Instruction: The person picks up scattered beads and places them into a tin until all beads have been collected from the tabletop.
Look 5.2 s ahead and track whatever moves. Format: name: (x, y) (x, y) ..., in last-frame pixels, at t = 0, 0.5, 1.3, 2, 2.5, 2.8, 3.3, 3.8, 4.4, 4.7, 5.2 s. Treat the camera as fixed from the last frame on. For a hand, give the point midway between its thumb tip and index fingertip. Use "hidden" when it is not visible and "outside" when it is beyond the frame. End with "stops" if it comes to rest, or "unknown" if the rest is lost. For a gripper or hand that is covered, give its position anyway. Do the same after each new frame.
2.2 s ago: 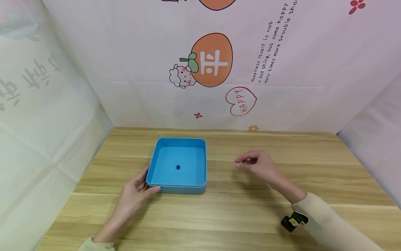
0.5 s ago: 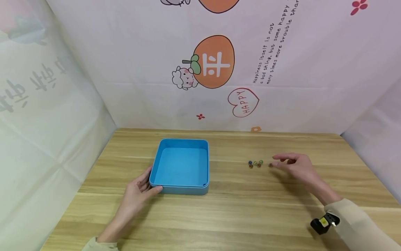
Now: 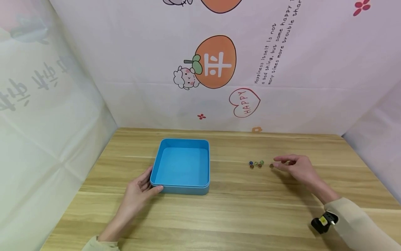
brown glass bead: (271, 166) (271, 166) (271, 166) (271, 165) (271, 166) (271, 165) (271, 166) (268, 162) (265, 159) (264, 158) (260, 155)
right hand: (278, 162) (277, 162) (277, 165) (276, 165) (275, 166) (275, 166) (274, 166) (272, 162) (270, 158) (269, 158) (265, 155)

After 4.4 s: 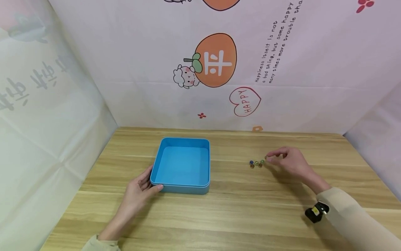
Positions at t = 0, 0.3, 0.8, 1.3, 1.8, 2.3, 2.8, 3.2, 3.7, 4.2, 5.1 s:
brown glass bead: (266, 158) (264, 157) (260, 154) (250, 148) (236, 144) (227, 141) (215, 138) (202, 136) (189, 141) (179, 147) (175, 154)
right hand: (270, 158) (270, 157) (265, 155) (255, 150) (242, 145) (231, 142) (220, 139) (206, 137) (192, 142) (184, 147) (180, 154)

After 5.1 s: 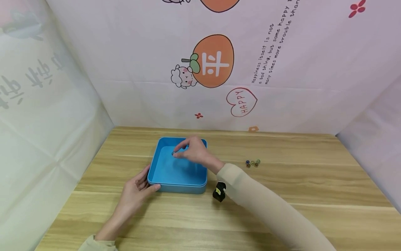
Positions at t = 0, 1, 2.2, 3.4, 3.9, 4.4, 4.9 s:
brown glass bead: (173, 154) (170, 158) (206, 182) stops
right hand: (177, 154) (177, 157) (210, 157) (261, 157) (268, 159) stops

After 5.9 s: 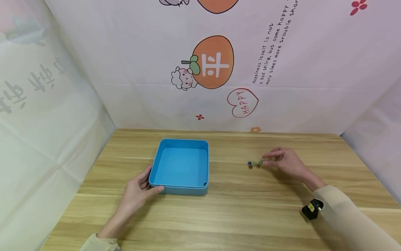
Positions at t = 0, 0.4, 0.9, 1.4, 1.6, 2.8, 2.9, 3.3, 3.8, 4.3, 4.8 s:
green glass bead: (261, 162) (261, 162) (260, 162) (261, 162) (261, 162) (257, 155) (257, 155) (254, 152) (247, 149) (237, 147) (226, 144)
right hand: (267, 161) (265, 161) (265, 162) (265, 162) (265, 163) (262, 156) (262, 156) (258, 153) (251, 150) (240, 148) (229, 145)

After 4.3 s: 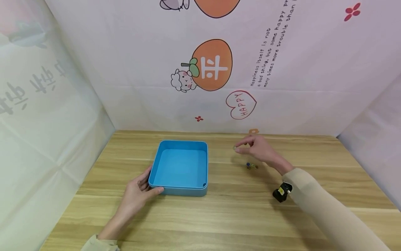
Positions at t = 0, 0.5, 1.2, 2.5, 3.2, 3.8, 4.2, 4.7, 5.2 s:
green glass bead: (236, 148) (224, 145) (203, 146) (175, 153) (173, 154) (172, 158) (173, 158) (173, 159) (179, 168)
right hand: (239, 149) (228, 146) (207, 147) (180, 154) (177, 154) (177, 158) (177, 158) (178, 160) (178, 156)

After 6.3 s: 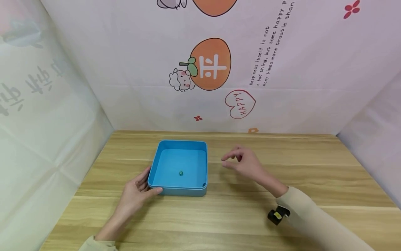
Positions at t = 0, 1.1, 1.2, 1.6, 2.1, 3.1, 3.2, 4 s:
right hand: (226, 163) (262, 162) (263, 163) (262, 166) (261, 166) (261, 168) (261, 168) (255, 162)

